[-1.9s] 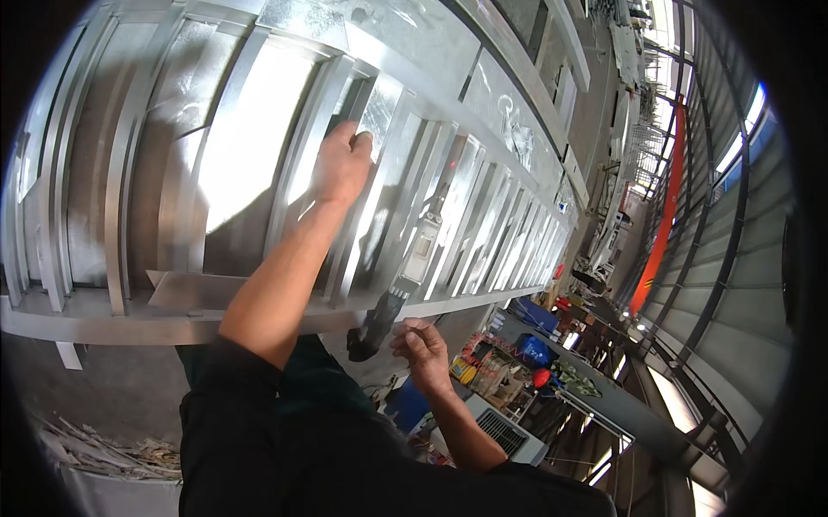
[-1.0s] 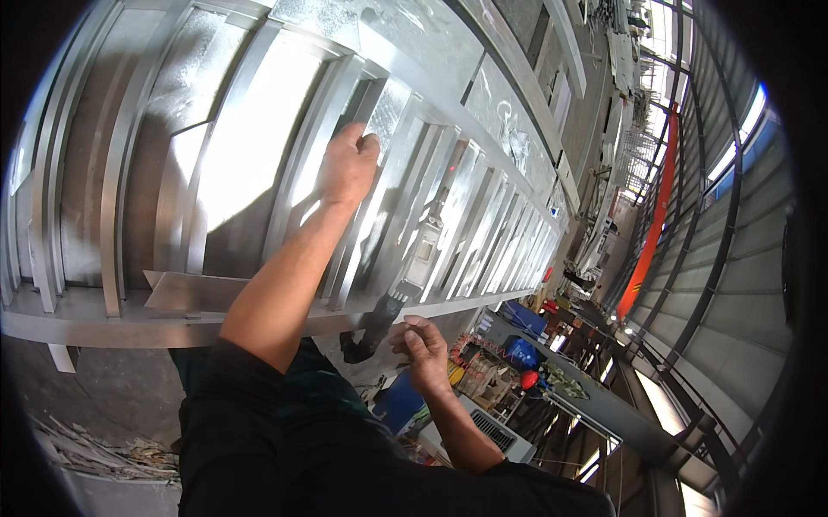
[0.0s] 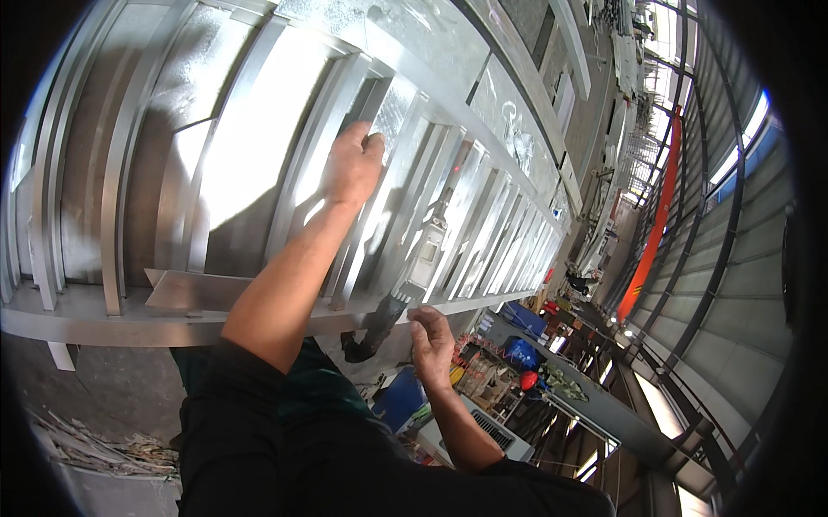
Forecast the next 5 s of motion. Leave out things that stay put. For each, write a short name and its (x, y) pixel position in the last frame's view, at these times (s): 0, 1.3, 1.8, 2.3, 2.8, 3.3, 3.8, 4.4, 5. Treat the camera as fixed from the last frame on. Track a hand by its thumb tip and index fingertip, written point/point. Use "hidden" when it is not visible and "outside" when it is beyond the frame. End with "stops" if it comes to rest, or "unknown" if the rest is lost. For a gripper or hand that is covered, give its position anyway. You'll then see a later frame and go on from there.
handheld laser welding gun: (426, 258) (425, 256) (425, 258) (417, 195) (370, 155) (389, 150) (390, 144) (391, 144) (385, 153)
left hand: (377, 135)/(374, 133) (378, 133)/(375, 130) (376, 133)/(372, 129) (380, 143)/(377, 139) (380, 157)/(383, 147) (380, 151)/(384, 149) (379, 151)/(384, 149) (382, 151)/(387, 141) (376, 140)/(390, 128)
right hand: (411, 323)/(417, 307) (404, 295)/(402, 281) (412, 284)/(397, 283) (414, 288)/(378, 279) (369, 234)/(351, 233) (375, 222)/(353, 220) (376, 218)/(350, 221) (370, 215)/(348, 219) (364, 226)/(346, 230)

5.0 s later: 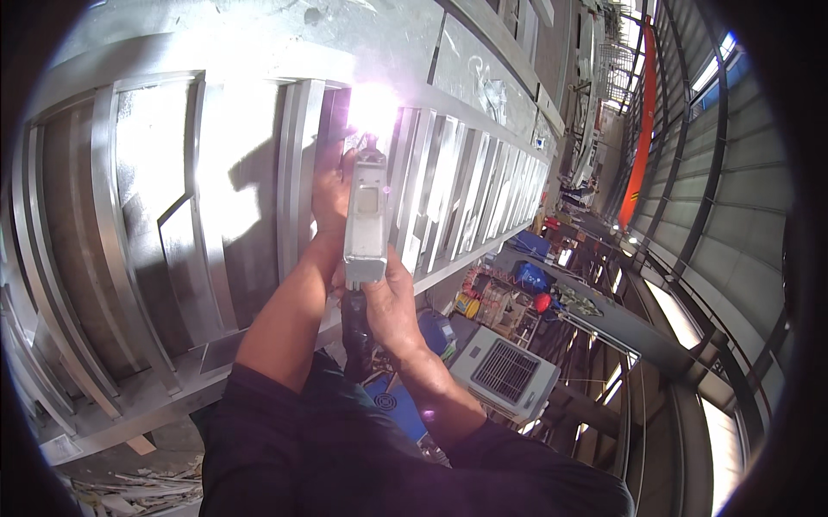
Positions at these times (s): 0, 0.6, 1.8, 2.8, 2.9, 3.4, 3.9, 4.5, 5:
handheld laser welding gun: (367, 215) (396, 300) (373, 267) (359, 266) (359, 266) (466, 315) (507, 180) (445, 153) (441, 153)
left hand: (348, 150)/(358, 132) (352, 151)/(353, 142) (321, 169)/(351, 133) (321, 174)/(354, 132) (320, 174)/(353, 132) (326, 162)/(351, 133) (344, 152)/(352, 131) (340, 151)/(347, 123) (337, 156)/(348, 127)
right hand: (363, 260)/(346, 253) (387, 335)/(380, 324) (368, 307)/(351, 288) (357, 305)/(347, 295) (357, 305)/(346, 295) (474, 363)/(449, 332) (520, 237)/(504, 215) (465, 201)/(453, 158) (464, 198)/(450, 160)

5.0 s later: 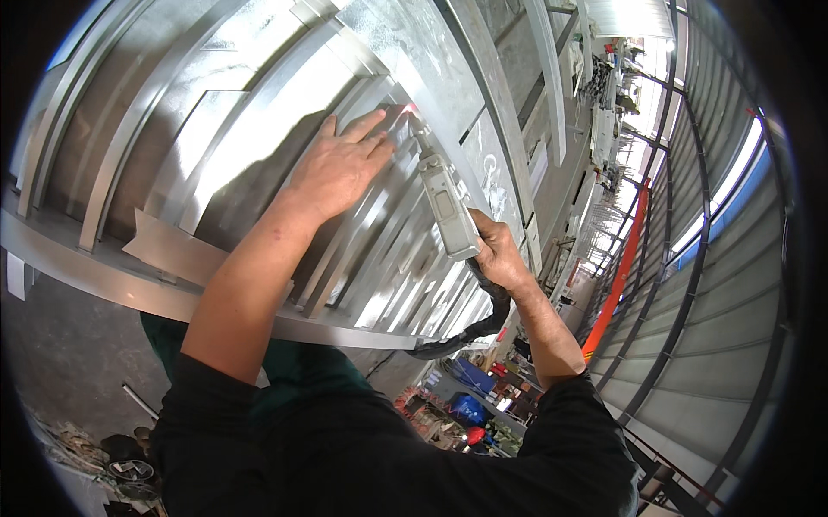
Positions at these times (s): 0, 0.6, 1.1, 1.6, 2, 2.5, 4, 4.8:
handheld laser welding gun: (446, 207) (446, 208) (449, 222) (408, 250) (389, 230) (407, 232) stops
short angled metal plate: hidden hidden hidden hidden hidden hidden (240, 25) outside
left hand: (365, 159)/(384, 142) (362, 159)/(384, 141) (359, 160)/(381, 143) (340, 147)/(357, 119) (331, 151)/(345, 123) (316, 157)/(325, 135) (184, 65)/(186, 12) (183, 54)/(181, 1)
right hand: (461, 237)/(455, 211) (460, 237)/(453, 212) (461, 257)/(458, 231) (391, 282)/(412, 269) (368, 265)/(396, 257) (388, 188)/(408, 178) (229, 46)/(230, 47) (210, 23)/(223, 19)

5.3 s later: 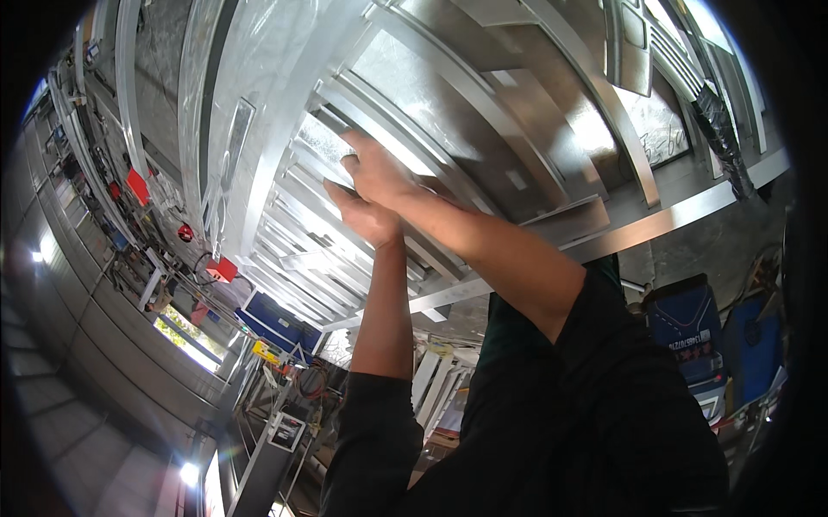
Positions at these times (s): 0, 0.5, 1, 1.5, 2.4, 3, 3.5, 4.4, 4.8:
handheld laser welding gun: (631, 49) (631, 49) (631, 49) (631, 49) (631, 49) (650, 44) (343, 359) (351, 226) (351, 231)
left hand: (371, 171)/(330, 174) (374, 171)/(328, 175) (373, 171)/(329, 176) (377, 164)/(340, 169) (370, 122)/(341, 134) (360, 125)/(345, 136) (362, 126)/(345, 136) (363, 129)/(342, 138) (360, 131)/(347, 143)

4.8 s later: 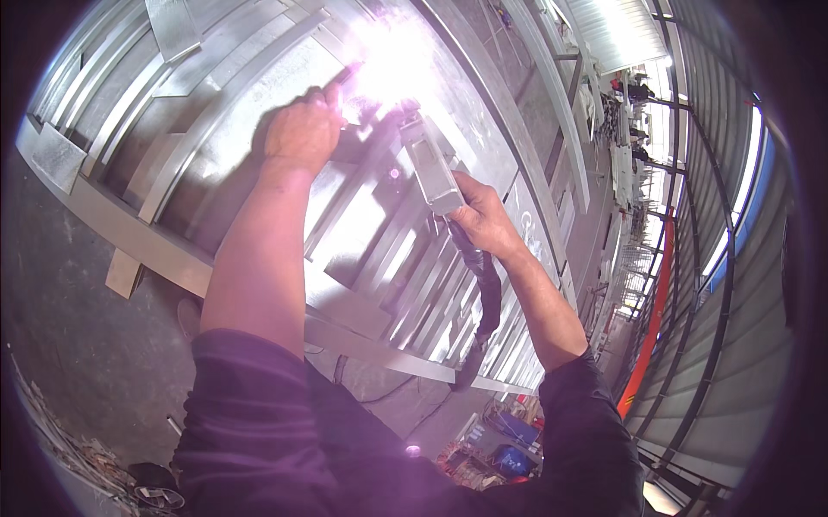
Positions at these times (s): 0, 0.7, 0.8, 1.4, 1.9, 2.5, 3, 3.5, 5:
handheld laser welding gun: (431, 165) (428, 170) (430, 179) (414, 171) (420, 168) (418, 167) (463, 220) (491, 348) (401, 210)
left hand: (342, 116)/(325, 97) (343, 118)/(328, 93) (341, 118)/(328, 93) (339, 121)/(328, 93) (340, 120)/(325, 97) (339, 120)/(324, 97) (337, 124)/(324, 97) (325, 123)/(315, 89) (286, 110)/(258, 119)
right hand: (440, 203)/(433, 180) (437, 207)/(439, 181) (438, 217)/(441, 180) (427, 210)/(430, 174) (429, 207)/(430, 176) (427, 201)/(430, 175) (467, 265)/(458, 234) (451, 388)/(390, 354) (393, 243)/(342, 210)

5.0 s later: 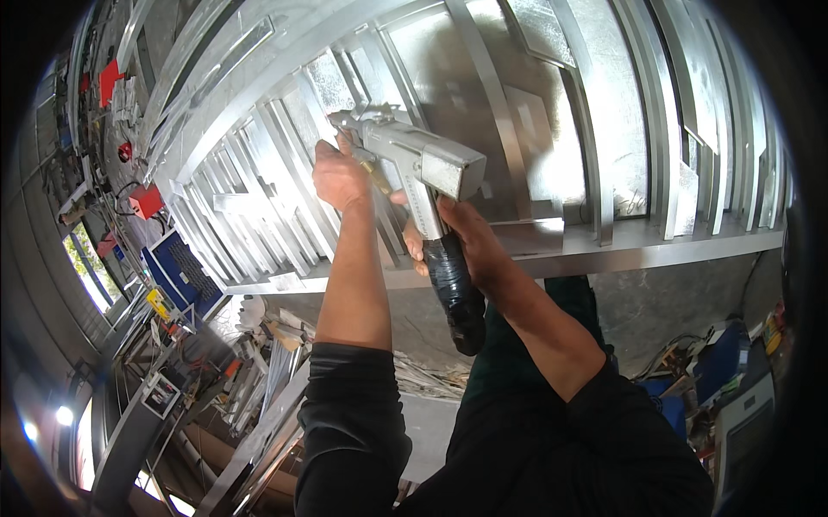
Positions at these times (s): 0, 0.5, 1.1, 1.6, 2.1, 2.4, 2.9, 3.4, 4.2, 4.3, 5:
handheld laser welding gun: (420, 158) (413, 162) (403, 165) (416, 175) (756, 163) (717, 116) (703, 111) stops
long notched metal plate: (517, 238) (517, 238) (517, 238) (517, 238) (517, 238) (517, 238) (517, 238) (517, 238) (517, 238) (517, 238) (457, 226)
left hand: (342, 133)/(339, 159) (343, 134)/(340, 159) (344, 132)/(342, 156) (355, 134)/(327, 143) (360, 135)/(340, 142) (363, 134)/(337, 138) (367, 131)/(342, 135) (380, 128)/(361, 135) (381, 133)/(359, 140) (379, 133)/(357, 139) (375, 133)/(352, 135)
right hand: (448, 189)/(391, 200) (436, 194)/(390, 208) (424, 197)/(387, 217) (437, 226)/(405, 225) (737, 197)/(719, 198) (708, 144)/(707, 142) (656, 210)/(680, 177) (504, 243)/(485, 213) (456, 68)/(425, 21) (452, 63)/(420, 22) (488, 216)/(481, 207)

